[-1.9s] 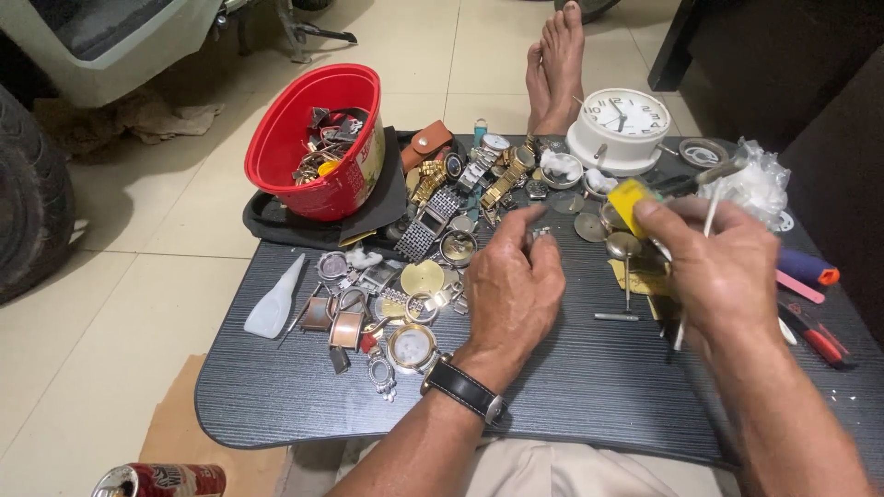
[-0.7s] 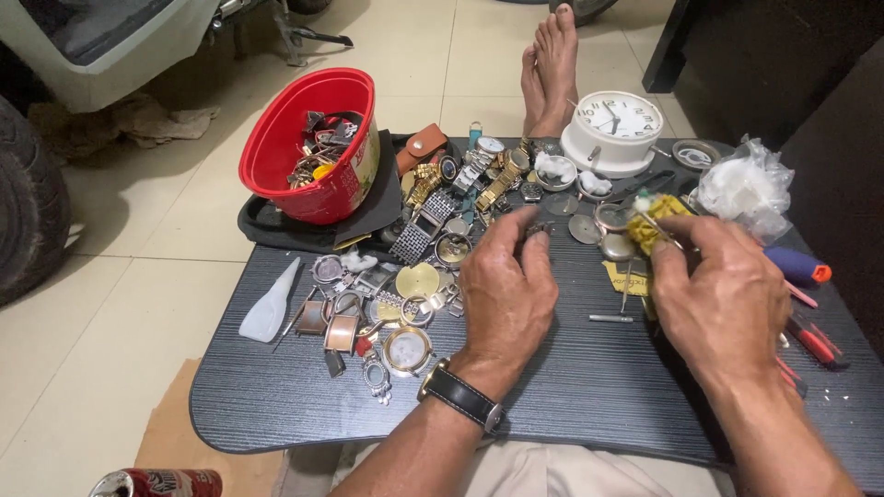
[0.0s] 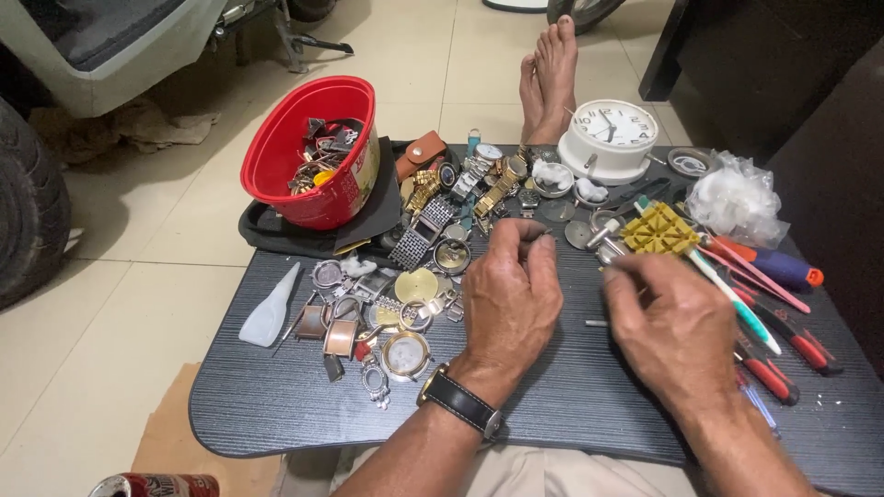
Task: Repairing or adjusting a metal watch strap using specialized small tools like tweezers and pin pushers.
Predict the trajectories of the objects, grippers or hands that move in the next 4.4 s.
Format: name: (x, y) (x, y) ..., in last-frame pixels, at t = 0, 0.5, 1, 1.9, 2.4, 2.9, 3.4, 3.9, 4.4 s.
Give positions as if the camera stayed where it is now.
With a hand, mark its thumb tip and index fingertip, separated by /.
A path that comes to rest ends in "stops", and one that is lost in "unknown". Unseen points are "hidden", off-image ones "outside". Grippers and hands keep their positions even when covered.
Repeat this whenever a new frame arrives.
silver metal watch strap: (554, 250) (570, 261) hidden hidden (483, 223) (486, 223) (499, 216) (553, 264) (552, 265)
small steel pin punch: (597, 323) hidden hidden (566, 307) (568, 310) (568, 310) (568, 310) hidden hidden
left hand: (544, 241)/(540, 236) (570, 270)/(572, 264) (560, 261)/(561, 254) (485, 231)/(493, 226) (475, 230)/(483, 224) (480, 230)/(487, 224) (496, 222)/(506, 216) (537, 250)/(543, 249) (542, 256)/(547, 253)
right hand: (620, 276)/(617, 273) (599, 295)/(594, 282) (598, 317)/(596, 308) (588, 274)/(589, 270) (581, 271)/(580, 264) (527, 276)/(536, 270) (576, 263)/(576, 242) (564, 274)/(562, 254) (561, 280)/(557, 259)

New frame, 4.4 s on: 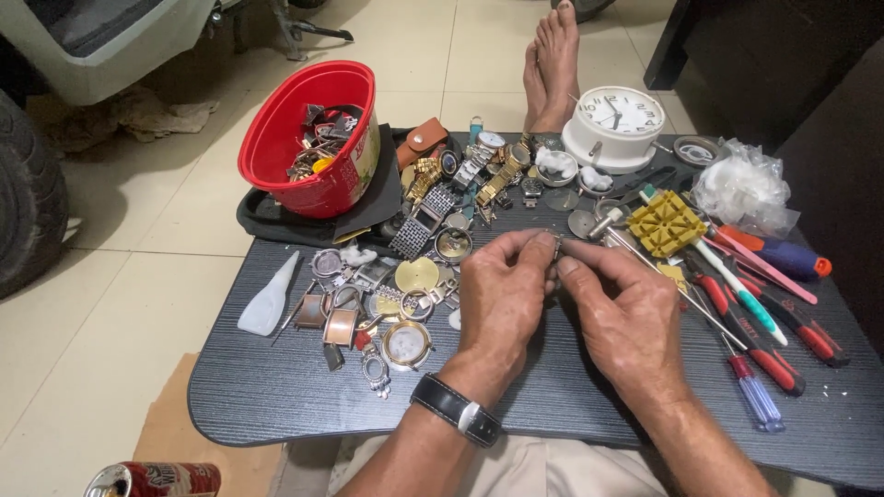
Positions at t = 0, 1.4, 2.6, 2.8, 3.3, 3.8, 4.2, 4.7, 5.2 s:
small watchmaker's hammer: (649, 265) (649, 265) (649, 265) (649, 265) (649, 265) (649, 265) (649, 265) (648, 264) (624, 245)
silver metal watch strap: (557, 253) (570, 261) (565, 262) (561, 259) (568, 262) (569, 257) (549, 245) (542, 242) (532, 232)
left hand: (546, 243)/(551, 240) (548, 256)/(558, 244) (542, 251)/(551, 247) (544, 251)/(551, 249) (549, 250)/(556, 249) (547, 248)/(556, 244) (532, 240)/(538, 237) (538, 237)/(537, 232) (527, 227)/(529, 226)
right hand: (566, 267)/(561, 246) (584, 256)/(579, 239) (581, 259)/(570, 251) (574, 263)/(565, 257) (576, 264)/(569, 258) (576, 269)/(568, 263) (566, 284)/(560, 276) (646, 261)/(656, 250) (630, 256)/(626, 251)

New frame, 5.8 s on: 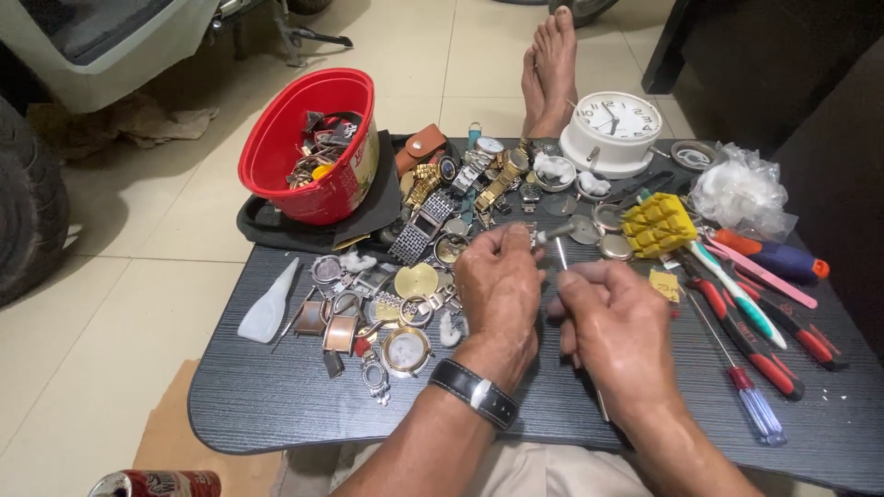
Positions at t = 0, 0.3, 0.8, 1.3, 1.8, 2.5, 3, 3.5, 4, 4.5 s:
small watchmaker's hammer: (568, 276) (562, 268) (630, 246) (574, 256) (609, 248) (586, 263) (597, 264) (600, 269) (593, 275) (597, 280)
silver metal watch strap: (535, 239) (531, 237) (529, 231) (528, 233) (525, 234) (547, 242) (554, 260) (556, 276) (550, 279) (561, 284)
left hand: (524, 233)/(526, 231) (518, 230)/(531, 235) (518, 227)/(529, 229) (517, 225)/(527, 231) (512, 228)/(524, 237) (536, 238)/(538, 242) (544, 254)/(544, 247) (538, 280)/(550, 275) (537, 291)/(541, 288) (544, 287)/(543, 291)
right hand: (564, 285)/(559, 281) (558, 283)/(555, 279) (626, 247)/(626, 243) (568, 273)/(566, 271) (604, 258)/(603, 254) (552, 251)/(578, 235) (564, 268)/(588, 239) (569, 281)/(593, 242) (562, 291)/(577, 254) (600, 299)/(600, 296)

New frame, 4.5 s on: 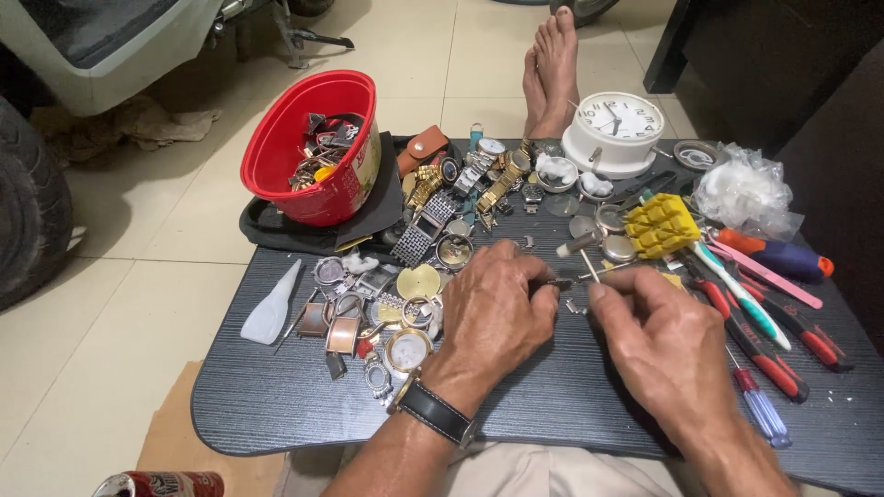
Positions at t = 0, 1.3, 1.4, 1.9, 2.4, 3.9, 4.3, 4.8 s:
small watchmaker's hammer: (597, 280) (606, 281) (609, 280) (640, 279) (701, 332) stops
silver metal watch strap: (561, 284) (564, 279) (557, 277) (540, 257) (540, 256) (537, 263) (530, 258) (543, 265)
left hand: (544, 288)/(543, 292) (545, 282)/(546, 289) (544, 278)/(544, 286) (532, 263)/(533, 271) (529, 255)/(534, 260) (530, 265)/(530, 247) (523, 264)/(523, 238) (533, 269)/(535, 240)
right hand: (600, 300)/(599, 297) (609, 301)/(611, 298) (611, 301)/(611, 299) (636, 284)/(645, 273) (591, 298)/(592, 285) (570, 314)/(581, 319) (563, 314)/(573, 323) (585, 266)/(581, 247)

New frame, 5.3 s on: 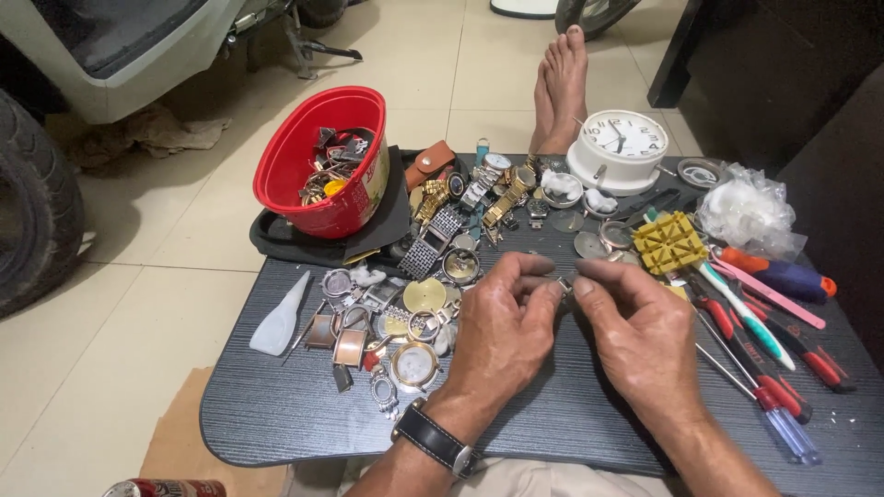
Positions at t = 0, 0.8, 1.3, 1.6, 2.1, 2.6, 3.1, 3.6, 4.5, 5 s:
silver metal watch strap: (564, 287) (562, 283) (566, 292) (565, 299) (567, 298) (566, 304) (565, 305) (568, 303) (565, 298) (563, 313)
left hand: (552, 293)/(551, 269) (550, 291)/(556, 273) (549, 290)/(560, 295) (543, 292)/(559, 299) (548, 307)/(562, 300) (545, 305)/(563, 293) (544, 303)/(563, 292) (545, 304)/(561, 293) (551, 298)/(562, 295) (545, 299)/(554, 303)
right hand: (582, 294)/(580, 272) (577, 301)/(569, 272) (582, 296)/(583, 279) (582, 299)/(576, 279) (581, 298)/(573, 279) (598, 294)/(578, 268) (585, 289)/(587, 273) (584, 301)/(587, 280) (572, 306)/(573, 284) (570, 311)/(584, 279)

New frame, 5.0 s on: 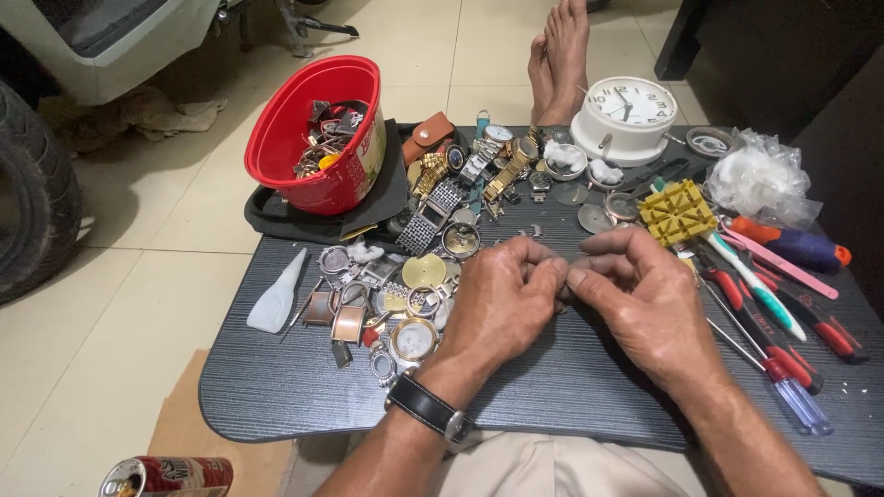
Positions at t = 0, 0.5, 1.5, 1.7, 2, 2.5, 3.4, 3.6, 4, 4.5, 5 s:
silver metal watch strap: (565, 283) (528, 256) (536, 242) (533, 245) (537, 246) (540, 249) (541, 248) (541, 251) (543, 272) (536, 261) (538, 264)
left hand: (547, 268)/(556, 272) (506, 237)/(512, 237) (517, 236)/(526, 246) (519, 236)/(527, 246) (523, 236)/(531, 247) (525, 238)/(535, 252) (533, 246)/(540, 252) (533, 245)/(536, 247) (535, 255)/(539, 262) (522, 243)/(534, 256) (525, 247)/(533, 261)
right hand: (572, 281)/(586, 248) (552, 256)/(547, 245) (562, 256)/(551, 243) (556, 261)/(567, 229) (557, 257)/(581, 228) (560, 258)/(582, 234) (557, 255)/(548, 256) (560, 258)/(547, 264) (559, 258)/(549, 267) (560, 265)/(553, 244) (556, 272)/(577, 242)

